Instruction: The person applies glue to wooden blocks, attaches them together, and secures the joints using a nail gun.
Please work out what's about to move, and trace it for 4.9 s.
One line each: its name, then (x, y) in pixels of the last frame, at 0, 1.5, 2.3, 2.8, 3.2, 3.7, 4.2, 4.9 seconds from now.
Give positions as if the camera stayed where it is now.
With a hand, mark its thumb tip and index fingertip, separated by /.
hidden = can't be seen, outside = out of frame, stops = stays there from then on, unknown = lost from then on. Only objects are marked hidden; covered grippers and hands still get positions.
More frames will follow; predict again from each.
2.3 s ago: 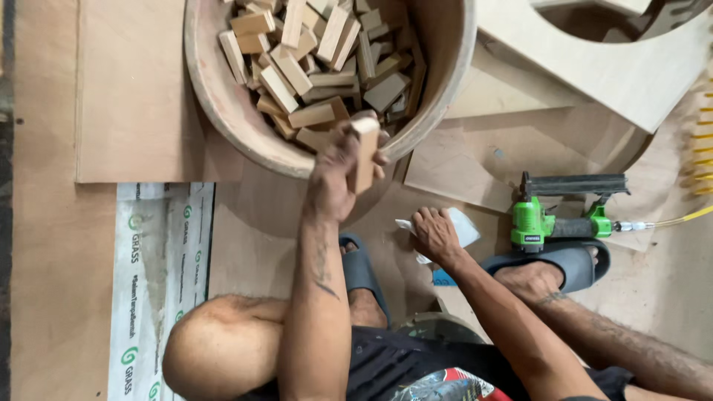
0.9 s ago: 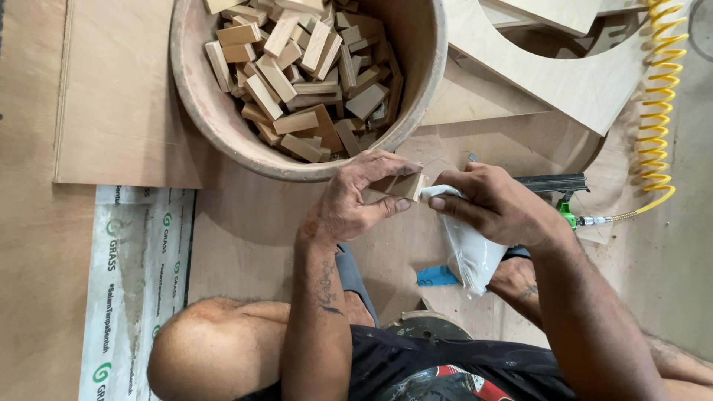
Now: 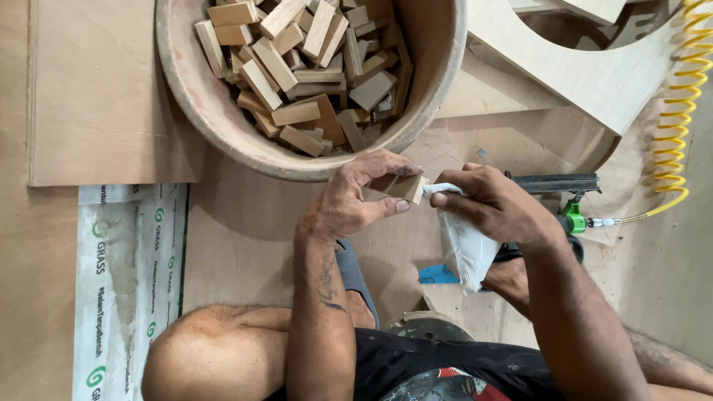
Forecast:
small wooden block: (401, 187) (242, 132) (259, 130) (397, 126) (410, 197) (431, 214) (376, 220) (418, 197)
small wooden block: (296, 113) (296, 113) (342, 99) (499, 145) (554, 203) (541, 215) (529, 278) (533, 224)
white plastic glue bag: (467, 242) (384, 230) (404, 229) stops
left hand: (414, 204)/(419, 170) (232, 133)/(214, 109) (237, 119)/(245, 102) (411, 120)/(400, 83) (403, 182)/(418, 181) (454, 246)/(447, 183) (350, 203)/(401, 176) (426, 193)/(388, 160)
right hand: (435, 199)/(439, 210) (361, 209)/(362, 196) (363, 109)/(360, 98) (502, 183)/(480, 125) (573, 185)/(517, 196) (568, 199)/(491, 197) (533, 303)/(524, 269) (565, 222)/(508, 193)

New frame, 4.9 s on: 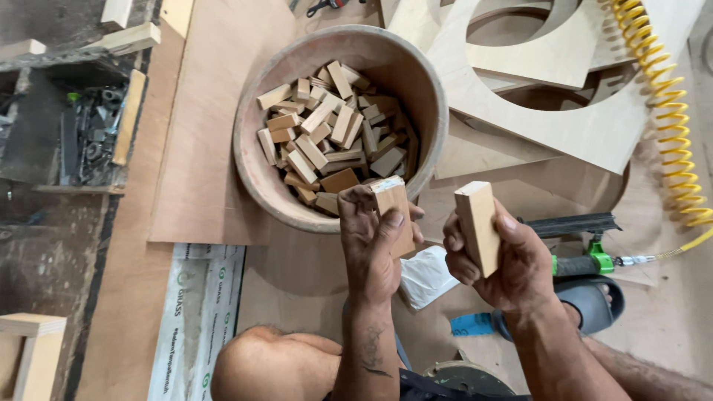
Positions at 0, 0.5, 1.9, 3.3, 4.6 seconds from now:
small wooden block: (394, 216) (394, 209) (481, 207) (477, 245) (481, 219)
small wooden block: (478, 227) (457, 225) (407, 221) (436, 238) (468, 214)
left hand: (398, 212)/(373, 194) (391, 213)/(369, 193) (385, 205)/(398, 180) (448, 262)/(438, 224) (466, 227)/(460, 207)
right hand: (502, 224)/(460, 209) (441, 247)/(467, 212) (473, 235)/(510, 230) (477, 261)/(469, 233) (471, 225)/(469, 207)

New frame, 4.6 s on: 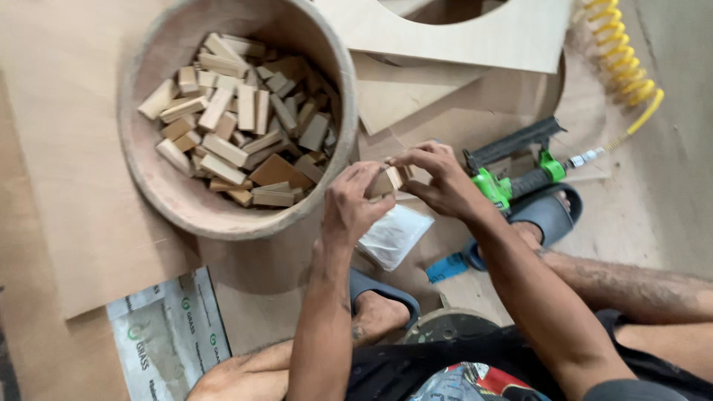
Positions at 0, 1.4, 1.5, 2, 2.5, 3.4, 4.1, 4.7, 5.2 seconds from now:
small wooden block: (410, 175) hidden hidden hidden hidden hidden hidden hidden (404, 159)
small wooden block: (385, 182) (400, 180) (402, 177) (407, 176) (411, 172) hidden hidden (405, 174) (405, 203)
green pneumatic nail gun: (514, 174) (514, 174) (514, 174) (509, 177) (435, 162) (424, 160) (424, 166) (501, 175) (491, 172)
left hand: (397, 188)/(383, 170) (402, 186)/(398, 172) (403, 186)/(399, 171) (410, 185)/(405, 170) (414, 184)/(405, 173) (411, 179)/(410, 173) (410, 174)/(410, 172) (407, 181)/(400, 167) (395, 183)/(381, 173)
right hand: (402, 184)/(394, 167) (456, 189)/(460, 178) (499, 187)/(497, 173) (514, 204)/(498, 177) (464, 184)/(472, 173) (446, 178)/(450, 162) (449, 171)/(452, 163) (510, 193)/(488, 160) (439, 190)/(435, 177)

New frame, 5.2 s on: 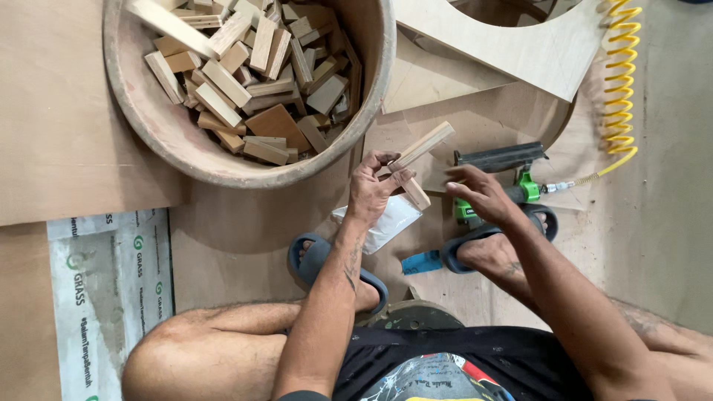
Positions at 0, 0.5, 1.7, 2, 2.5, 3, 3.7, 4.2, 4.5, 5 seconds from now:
small wooden block: (423, 145) (402, 150) (376, 169) (377, 168) (374, 177) (258, 205) (263, 204) (296, 201) (314, 201) (332, 221)
small wooden block: (412, 189) (410, 197) (406, 218) (407, 219) (406, 224) (306, 224) (312, 231) (333, 242) (347, 251) (357, 282)
white plastic glue bag: (387, 222) (387, 222) (387, 222) (387, 222) (387, 222) (387, 222) (405, 221) (401, 206) (410, 233) (394, 237)
left hand: (408, 167)/(395, 153) (371, 159)/(383, 154) (379, 224)/(365, 181) (379, 224)/(366, 178) (397, 243)/(394, 201) (267, 208)/(258, 175) (255, 194)/(256, 166) (300, 197)/(296, 172) (318, 202)/(318, 181) (332, 209)/(343, 197)
right hand: (446, 185)/(442, 172) (416, 212)/(408, 190) (430, 234)/(429, 213) (431, 241)/(432, 218) (429, 248)/(432, 229) (411, 199)/(410, 194) (366, 230)/(370, 220) (380, 192)/(384, 180) (387, 211)/(380, 198) (362, 216)/(355, 207)

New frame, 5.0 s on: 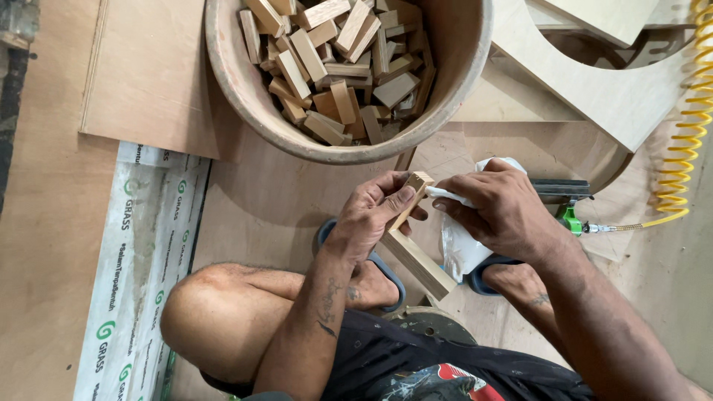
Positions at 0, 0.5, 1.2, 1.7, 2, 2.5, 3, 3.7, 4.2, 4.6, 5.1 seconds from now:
small wooden block: (408, 200) (409, 199) (396, 194) (401, 195) (384, 181) (311, 162) (328, 161) (375, 163) (395, 173) (412, 184) (431, 196)
small wooden block: (420, 265) (420, 264) (407, 252) (407, 257) (408, 236) (353, 215) (370, 206) (408, 217) (424, 233) (439, 241) (449, 240)
small wooden block: (343, 102) (343, 102) (343, 102) (343, 102) (343, 102) (343, 102) (386, 104) (518, 186) (521, 202) (495, 210) (486, 208)
white plastic glue bag: (466, 231) (464, 228) (448, 224) (448, 215) (446, 202) (424, 204) stops
left hand: (414, 188)/(422, 181) (414, 187)/(425, 180) (396, 178)/(407, 173) (403, 180)/(415, 177) (381, 169)/(391, 162) (293, 151)/(310, 144) (316, 151)/(329, 147) (365, 148)/(378, 142) (390, 157)/(399, 152) (419, 186)/(422, 159) (441, 219)/(440, 181)
right hand: (440, 203)/(434, 193) (441, 200)/(436, 192) (432, 207)/(425, 198) (428, 195)/(424, 190) (415, 207)/(415, 196) (356, 129)/(336, 107) (390, 108)/(388, 53) (516, 172)/(516, 163) (541, 171)/(486, 145) (478, 217)/(485, 176) (461, 227)/(471, 197)

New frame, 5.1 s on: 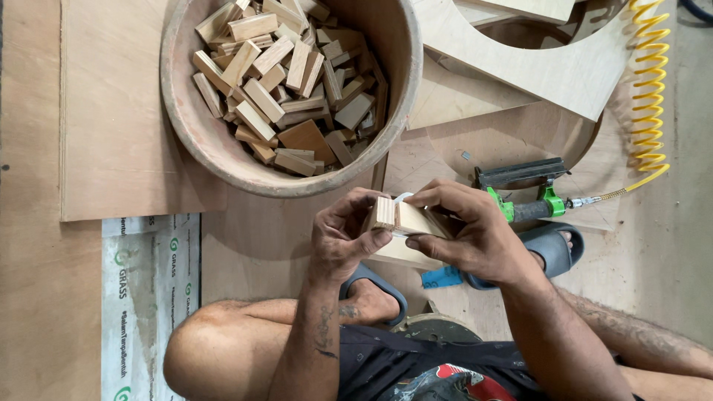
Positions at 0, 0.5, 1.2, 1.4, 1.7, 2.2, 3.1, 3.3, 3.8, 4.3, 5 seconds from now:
small wooden block: (379, 217) (378, 225) (381, 232) (380, 233) (383, 235) (383, 229) (367, 216) (369, 222) (379, 216) (382, 222) (383, 228)
small wooden block: (421, 222) (421, 227) (427, 232) (429, 232) (432, 234) (433, 228) (437, 215) (433, 218) (428, 218) (429, 226) (432, 227)
left hand: (392, 237)/(385, 200) (393, 240)/(383, 211) (401, 247)/(391, 217) (400, 247)/(390, 217) (402, 248)/(393, 218) (401, 243)/(393, 214) (366, 201)/(378, 191) (374, 214)/(381, 197) (388, 223)/(387, 202) (397, 234)/(388, 208) (402, 243)/(390, 214)
right hand: (405, 243)/(411, 212) (404, 244)/(405, 218) (404, 250)/(407, 223) (408, 247)/(408, 222) (408, 248)/(409, 221) (409, 242)/(408, 215) (435, 231)/(431, 199) (425, 252)/(429, 202) (420, 234)/(414, 207) (421, 242)/(415, 217) (421, 245)/(417, 219)

